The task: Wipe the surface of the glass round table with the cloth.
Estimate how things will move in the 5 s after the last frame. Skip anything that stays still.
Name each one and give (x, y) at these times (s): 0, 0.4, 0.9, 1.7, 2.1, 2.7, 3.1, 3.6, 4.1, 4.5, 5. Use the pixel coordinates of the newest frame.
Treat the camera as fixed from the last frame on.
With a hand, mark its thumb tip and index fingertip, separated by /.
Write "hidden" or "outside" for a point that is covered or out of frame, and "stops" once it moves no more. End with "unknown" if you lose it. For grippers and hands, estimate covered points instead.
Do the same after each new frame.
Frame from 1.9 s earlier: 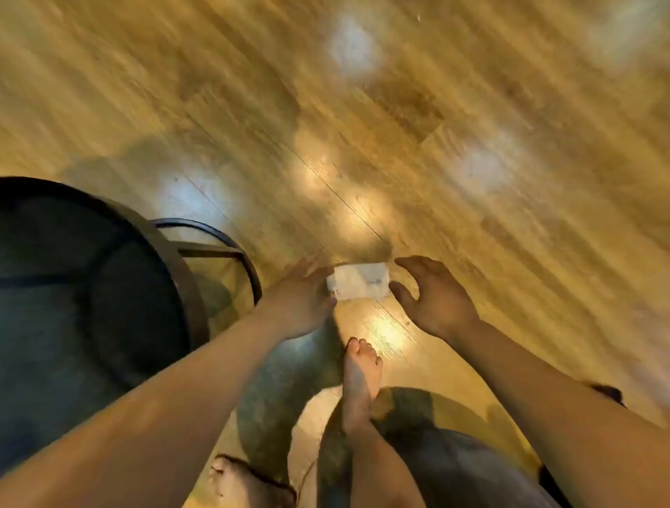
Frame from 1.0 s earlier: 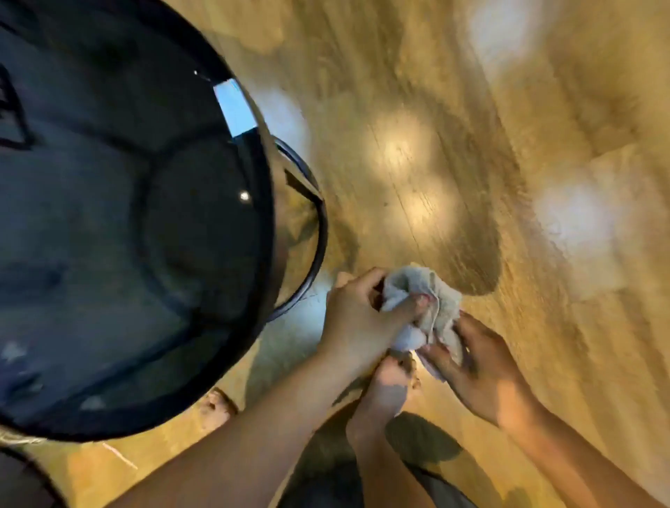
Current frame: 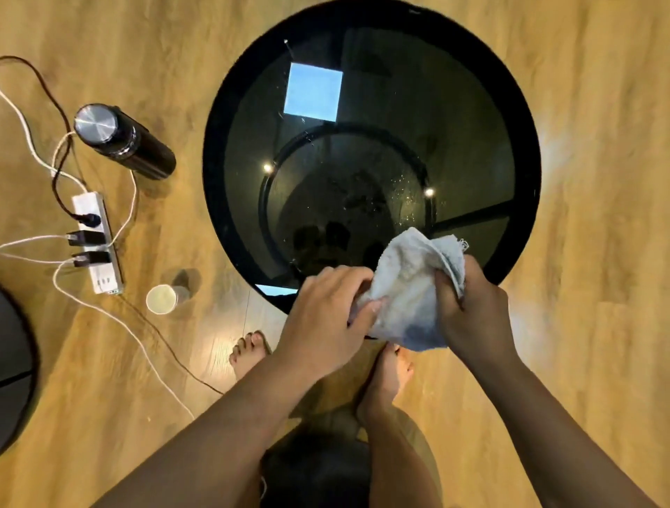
white cleaning cloth: (412, 288) (429, 275) (491, 171) (486, 175) (513, 134) (417, 266) (368, 335) (364, 378) (514, 220) (378, 334) (434, 275)
left hand: (375, 296)/(371, 270) (343, 293)/(344, 244) (346, 296)/(348, 246) (346, 296)/(345, 245) (349, 298)/(343, 245) (350, 306)/(343, 261) (350, 386)/(338, 370) (318, 370)/(311, 342) (316, 344)/(299, 301) (315, 347)/(302, 304) (307, 344)/(298, 304)
right hand: (437, 279)/(441, 260) (390, 306)/(403, 267) (476, 177)/(487, 143) (479, 191)/(493, 177) (503, 146)/(523, 140) (405, 283)/(418, 264) (353, 360)/(363, 332) (359, 396)/(368, 373) (516, 227)/(531, 212) (363, 353)/(374, 331) (447, 280)/(459, 268)

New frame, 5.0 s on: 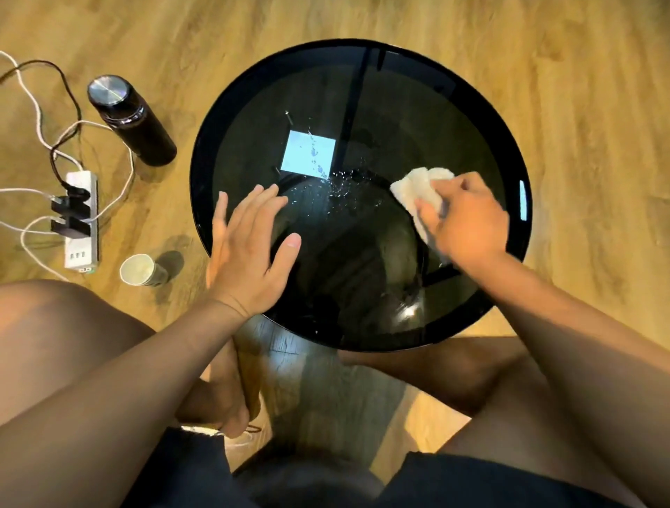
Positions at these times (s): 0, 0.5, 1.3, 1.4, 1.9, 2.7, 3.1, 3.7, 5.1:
white cleaning cloth: (423, 197) (423, 211) (418, 269) (380, 280) (352, 291) (246, 149) (353, 289) (285, 284) (478, 301)
left hand: (291, 230)/(284, 199) (294, 229)/(286, 200) (250, 208)/(240, 185) (252, 192)/(242, 169) (220, 184)/(202, 157) (216, 179)/(201, 153) (247, 193)/(234, 158) (245, 192)/(235, 162) (247, 189)/(242, 169)
right hand: (437, 196)/(447, 191) (416, 221)/(431, 212) (423, 235)/(415, 218) (381, 258)/(370, 241) (340, 330)/(330, 288) (212, 167)/(220, 140) (355, 304)/(358, 282) (238, 294)/(254, 280) (473, 292)/(483, 286)

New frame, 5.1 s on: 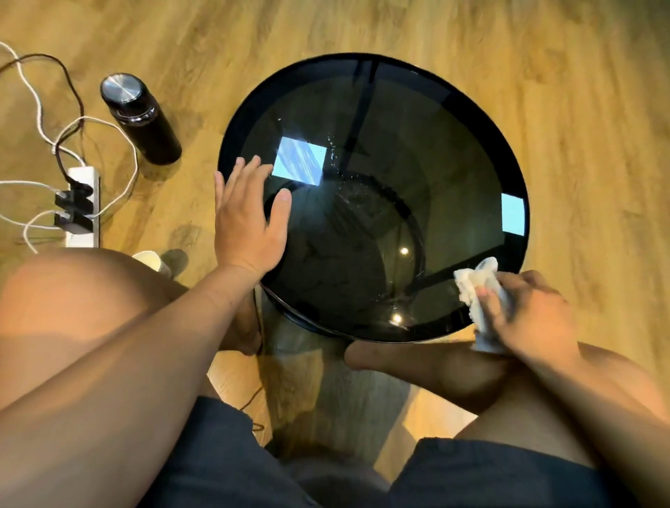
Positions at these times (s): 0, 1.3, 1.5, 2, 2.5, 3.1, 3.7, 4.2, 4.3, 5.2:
white cleaning cloth: (485, 299) (365, 252) (297, 278) (463, 231) (415, 234) (292, 225) (473, 196) (288, 226) (322, 220) (397, 244)
left hand: (278, 188)/(269, 169) (267, 183)/(260, 163) (267, 186)/(259, 164) (270, 185)/(260, 165) (268, 184)/(261, 166) (256, 183)/(252, 168) (267, 184)/(260, 165) (264, 186)/(255, 164) (275, 189)/(265, 164) (279, 197)/(276, 170)
right hand: (481, 289)/(489, 285) (349, 265)/(355, 256) (303, 282)/(305, 262) (455, 238)/(466, 231) (434, 221)/(441, 211) (288, 223)/(287, 213) (456, 209)/(484, 189) (277, 242)/(273, 217) (341, 235)/(336, 209) (412, 227)/(415, 217)

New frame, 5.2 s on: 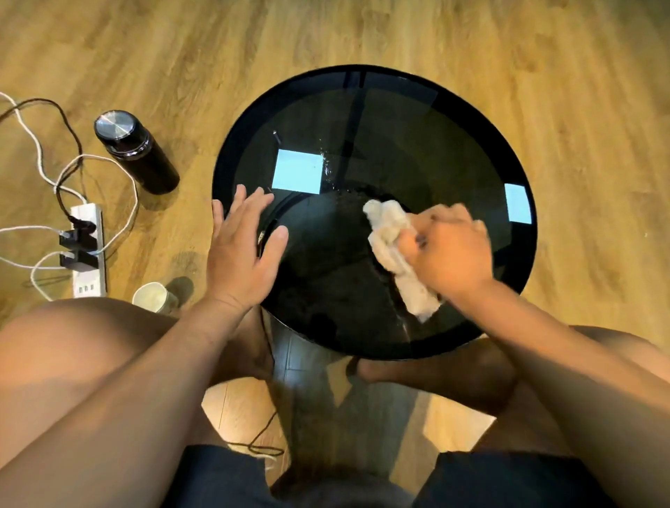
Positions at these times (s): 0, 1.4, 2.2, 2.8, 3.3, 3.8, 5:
white cleaning cloth: (401, 257) (505, 226) (503, 254) (354, 259) (337, 194) (474, 190) (229, 163)
left hand: (276, 223)/(270, 195) (270, 210)/(261, 188) (274, 212)/(264, 191) (268, 213)/(263, 191) (262, 210)/(242, 177) (267, 212)/(249, 181) (258, 207)/(232, 178)
right hand: (415, 238)/(417, 226) (503, 228)/(495, 232) (503, 254)/(487, 235) (358, 267)/(344, 256) (329, 213)/(317, 205) (474, 179)/(466, 171) (230, 180)/(216, 174)

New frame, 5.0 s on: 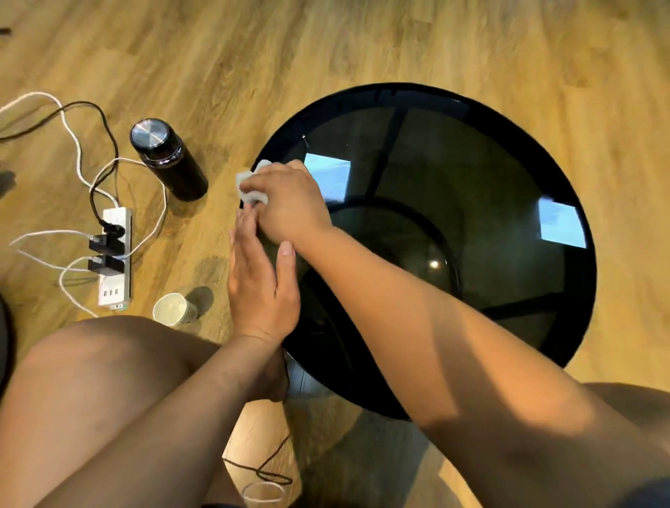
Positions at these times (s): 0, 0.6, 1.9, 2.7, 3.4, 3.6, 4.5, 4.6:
white cleaning cloth: (260, 186) (402, 158) (487, 153) (316, 145) (366, 158) (267, 219) (305, 281) (342, 274)
left hand: (287, 241)/(261, 206) (294, 244)/(279, 215) (294, 246)/(277, 214) (291, 245)/(266, 209) (293, 244)/(266, 208) (282, 244)/(262, 210) stops
right hand: (259, 205)/(245, 197) (396, 159)/(385, 148) (495, 145)/(487, 136) (320, 113)/(309, 113) (371, 163)/(358, 151) (263, 238)/(243, 219) (306, 291)/(301, 239) (341, 257)/(354, 206)

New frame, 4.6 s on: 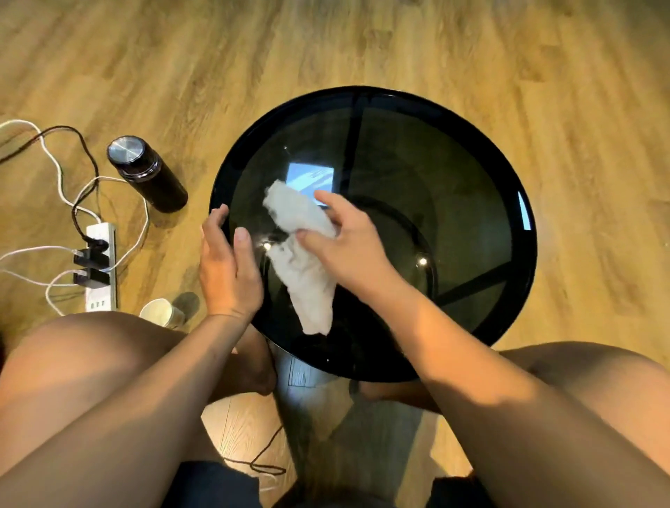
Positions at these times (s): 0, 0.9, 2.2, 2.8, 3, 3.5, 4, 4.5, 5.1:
white cleaning cloth: (301, 255) (344, 265) (348, 304) (275, 147) (296, 225) (346, 234) (303, 125) (392, 331) (345, 100)
left hand: (240, 229)/(226, 209) (240, 230)/(228, 210) (252, 233)/(236, 206) (249, 231)/(234, 208) (249, 229)/(230, 205) (279, 237)/(261, 210) (273, 233)/(254, 209) (297, 247)/(275, 215) (298, 245)/(278, 213)
right hand: (297, 238)/(308, 195) (349, 268)/(349, 230) (327, 347)/(310, 323) (235, 141)/(232, 125) (258, 255)/(250, 232) (309, 219)/(308, 200) (285, 108)/(291, 98) (370, 323)/(371, 299) (333, 92)/(349, 88)

